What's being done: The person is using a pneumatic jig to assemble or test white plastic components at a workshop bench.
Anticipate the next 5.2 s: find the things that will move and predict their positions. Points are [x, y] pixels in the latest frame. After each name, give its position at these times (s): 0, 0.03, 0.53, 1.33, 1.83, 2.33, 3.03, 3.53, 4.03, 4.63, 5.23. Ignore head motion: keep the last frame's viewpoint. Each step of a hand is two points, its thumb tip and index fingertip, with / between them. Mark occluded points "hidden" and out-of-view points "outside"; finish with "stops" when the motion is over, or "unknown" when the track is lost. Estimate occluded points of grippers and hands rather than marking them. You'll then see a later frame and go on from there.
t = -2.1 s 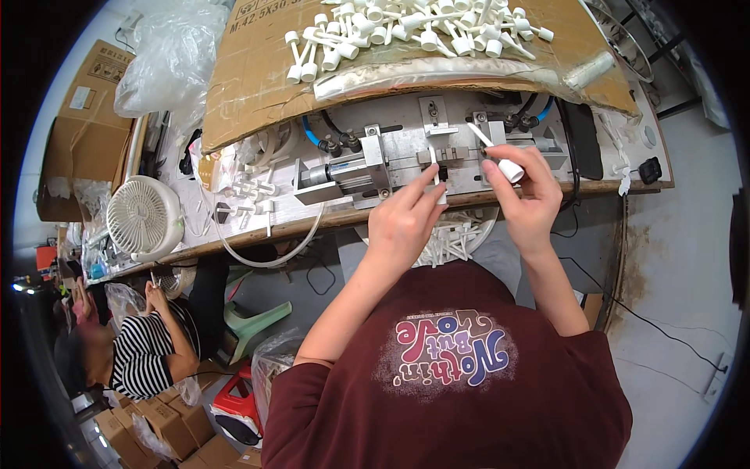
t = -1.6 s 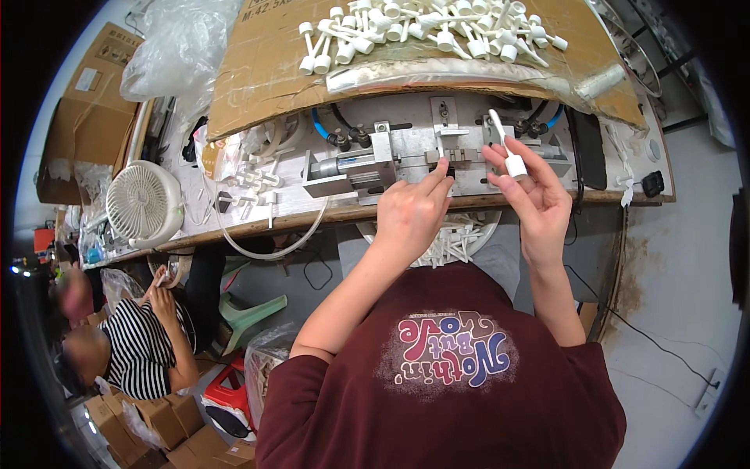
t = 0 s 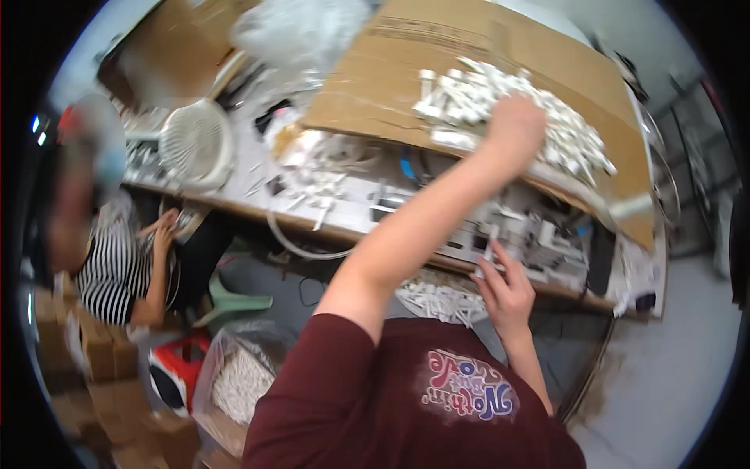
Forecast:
white plastic stem with cap: hidden hidden [552, 115] [520, 195] [476, 229] [490, 232] [490, 252] hidden hidden hidden hidden
white plastic stem with cap: hidden hidden hidden hidden hidden [545, 148] [525, 232] [490, 241] [486, 242] [493, 241] hidden
white plastic stem with cap: hidden hidden hidden [535, 145] [535, 145] [535, 145] [535, 145] [527, 151] [527, 179] [497, 215] [486, 244]
left hand: [534, 132]/[530, 126] [537, 130]/[530, 123] [544, 121]/[539, 113] [513, 224]/[521, 197] [468, 256]/[478, 233] [474, 266]/[485, 252] [518, 184]/[518, 169] [513, 144]/[517, 140] [524, 188]/[522, 169] [470, 241]/[489, 219] [467, 271]/[480, 253]
right hand: [479, 279]/[485, 263] [477, 280]/[484, 263] [478, 281]/[486, 263] [478, 267]/[485, 254] [476, 275]/[484, 261] [539, 151]/[545, 138] [515, 253]/[524, 233] [478, 271]/[482, 258] [480, 272]/[484, 257] [481, 273]/[486, 254] outside

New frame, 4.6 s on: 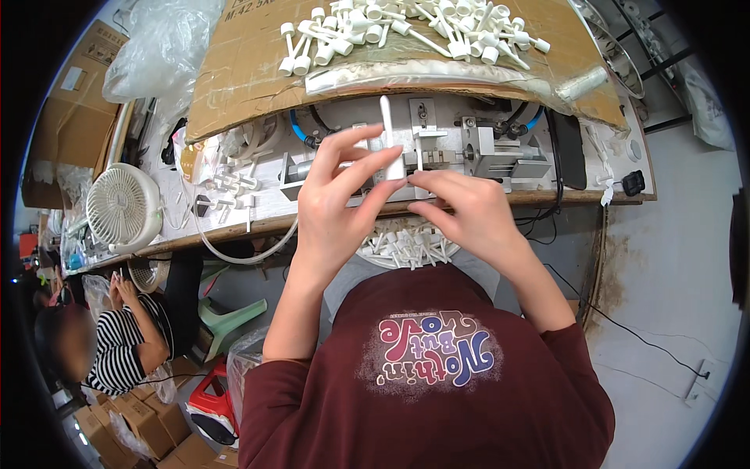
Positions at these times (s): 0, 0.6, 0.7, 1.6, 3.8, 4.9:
white plastic stem with cap: [391, 145] [405, 179] [414, 179] [417, 157] hidden hidden
left hand: [389, 182]/[396, 150] [406, 213]/[411, 188] [413, 212]/[421, 189] [419, 207]/[423, 186] [453, 379]/[395, 368] [429, 177]/[426, 137]
right hand: [419, 210]/[416, 187] outside outside [597, 235]/[542, 216] [534, 216]/[507, 211] [452, 146]/[443, 124]

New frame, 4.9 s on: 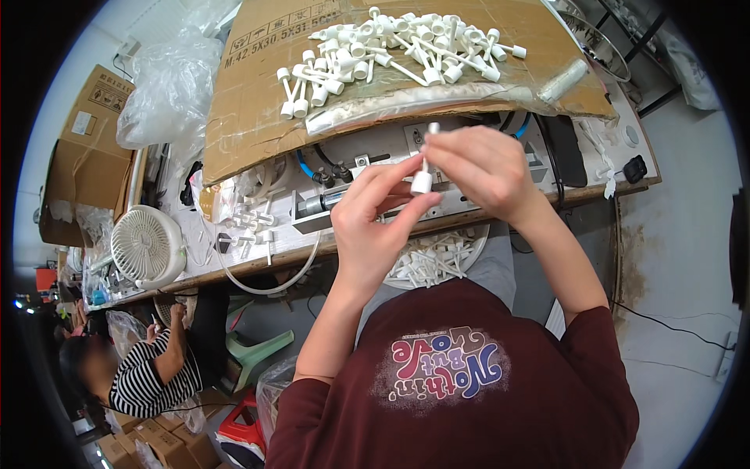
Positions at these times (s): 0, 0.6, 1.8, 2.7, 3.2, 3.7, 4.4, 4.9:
white plastic stem with cap: [425, 164] [421, 187] hidden hidden hidden hidden hidden hidden
white plastic stem with cap: hidden [454, 98] [418, 183] hidden hidden hidden hidden hidden
white plastic stem with cap: [398, 68] [398, 68] [424, 68] [420, 185] [420, 183] hidden hidden hidden
white plastic stem with cap: hidden hidden hidden hidden hidden [443, 86] [422, 192] [425, 209]
white plastic stem with cap: hidden hidden hidden hidden [482, 9] [475, 55] [478, 140] [454, 182]
white plastic stem with cap: hidden hidden hidden hidden [511, 12] [516, 71] [504, 165] [481, 229]
left hand: [428, 198]/[419, 162] [426, 221]/[428, 202] [441, 76]/[424, 61] [425, 226]/[426, 208] [426, 223]/[426, 206] [427, 192]/[403, 146] [429, 227]/[429, 208] [451, 225]/[438, 200]
right hand: [445, 167]/[433, 148] [453, 104]/[448, 86] [435, 220]/[430, 209] [440, 47]/[423, 28] [490, 15]/[490, 7] [486, 67]/[480, 43] [487, 157]/[491, 128] [472, 219]/[465, 187]

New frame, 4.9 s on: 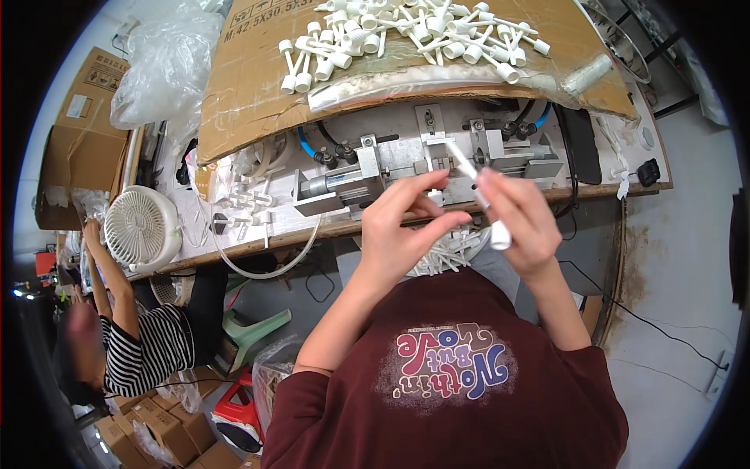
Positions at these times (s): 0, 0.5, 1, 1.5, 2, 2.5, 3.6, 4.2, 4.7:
white plastic stem with cap: [469, 170] [432, 185] [431, 171] [430, 178] [444, 196] [431, 170] hidden hidden hidden
white plastic stem with cap: [495, 223] [505, 206] [508, 205] [510, 193] [489, 209] [515, 226] [430, 188] hidden hidden
white plastic stem with cap: [498, 66] [498, 66] [498, 66] [498, 66] [498, 66] [498, 66] [506, 72] [437, 172] [430, 167]
left hand: [461, 215]/[449, 188] [437, 219]/[438, 198] [437, 207]/[436, 190] [459, 221]/[450, 197] [444, 227]/[452, 203] [432, 210]/[436, 192] [514, 89]/[505, 59] [437, 208]/[440, 181] [432, 210]/[435, 193]
right hand: [485, 211]/[481, 178] [484, 198]/[493, 171] [487, 196]/[498, 170] [491, 186]/[496, 164] [470, 197]/[464, 181] [475, 217]/[486, 189] [441, 205]/[436, 195] [499, 53]/[486, 23] [482, 44]/[468, 25]

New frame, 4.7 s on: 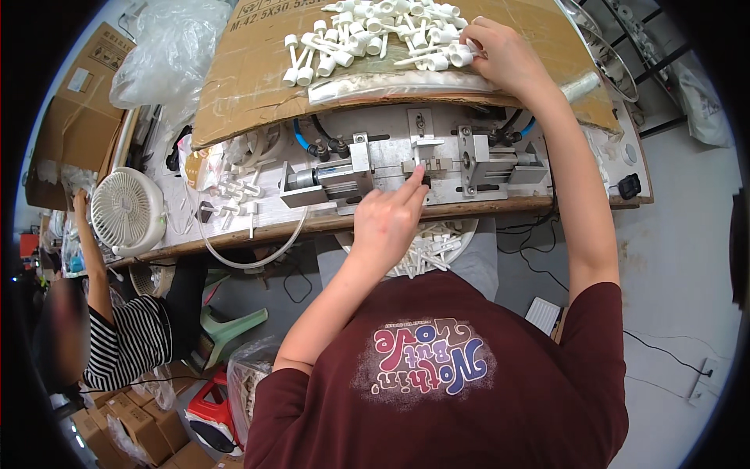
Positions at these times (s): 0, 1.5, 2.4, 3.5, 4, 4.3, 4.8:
white plastic stem with cap: [471, 49] [488, 178] [419, 173] hidden hidden hidden hidden
white plastic stem with cap: hidden [511, 196] [482, 177] [416, 171] [420, 184] hidden hidden
white plastic stem with cap: hidden hidden hidden [464, 64] [449, 56] [458, 60] [403, 137]
left hand: [417, 209]/[421, 193] [419, 209]/[423, 189] [421, 209]/[423, 191] [450, 69]/[441, 59] [453, 65]/[439, 44] [446, 61]/[434, 47] [418, 175]/[413, 141]
right hand: [478, 56]/[466, 37] [482, 180]/[482, 164] [460, 202]/[479, 161] [425, 203]/[424, 195] [425, 166]/[434, 149] [472, 64]/[480, 55] [455, 52]/[444, 34]

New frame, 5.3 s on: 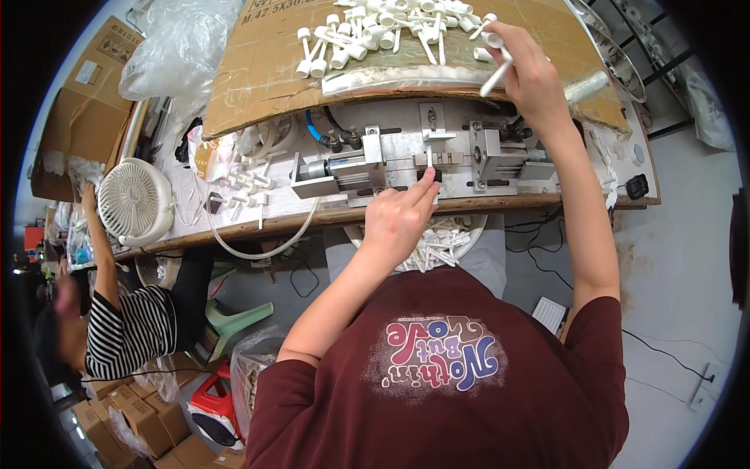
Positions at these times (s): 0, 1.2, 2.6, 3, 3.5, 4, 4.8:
white plastic stem with cap: [498, 73] [490, 177] [479, 188] [477, 189] [441, 182] [428, 166] hidden
white plastic stem with cap: [495, 41] [523, 201] [517, 209] [516, 211] [515, 200] [507, 205] [424, 169]
right hand: [498, 50]/[489, 23] [485, 187]/[477, 171] [475, 201]/[472, 180] [473, 203]/[472, 181] [478, 186]/[472, 197] [511, 188]/[473, 187] [369, 37]/[379, 2]

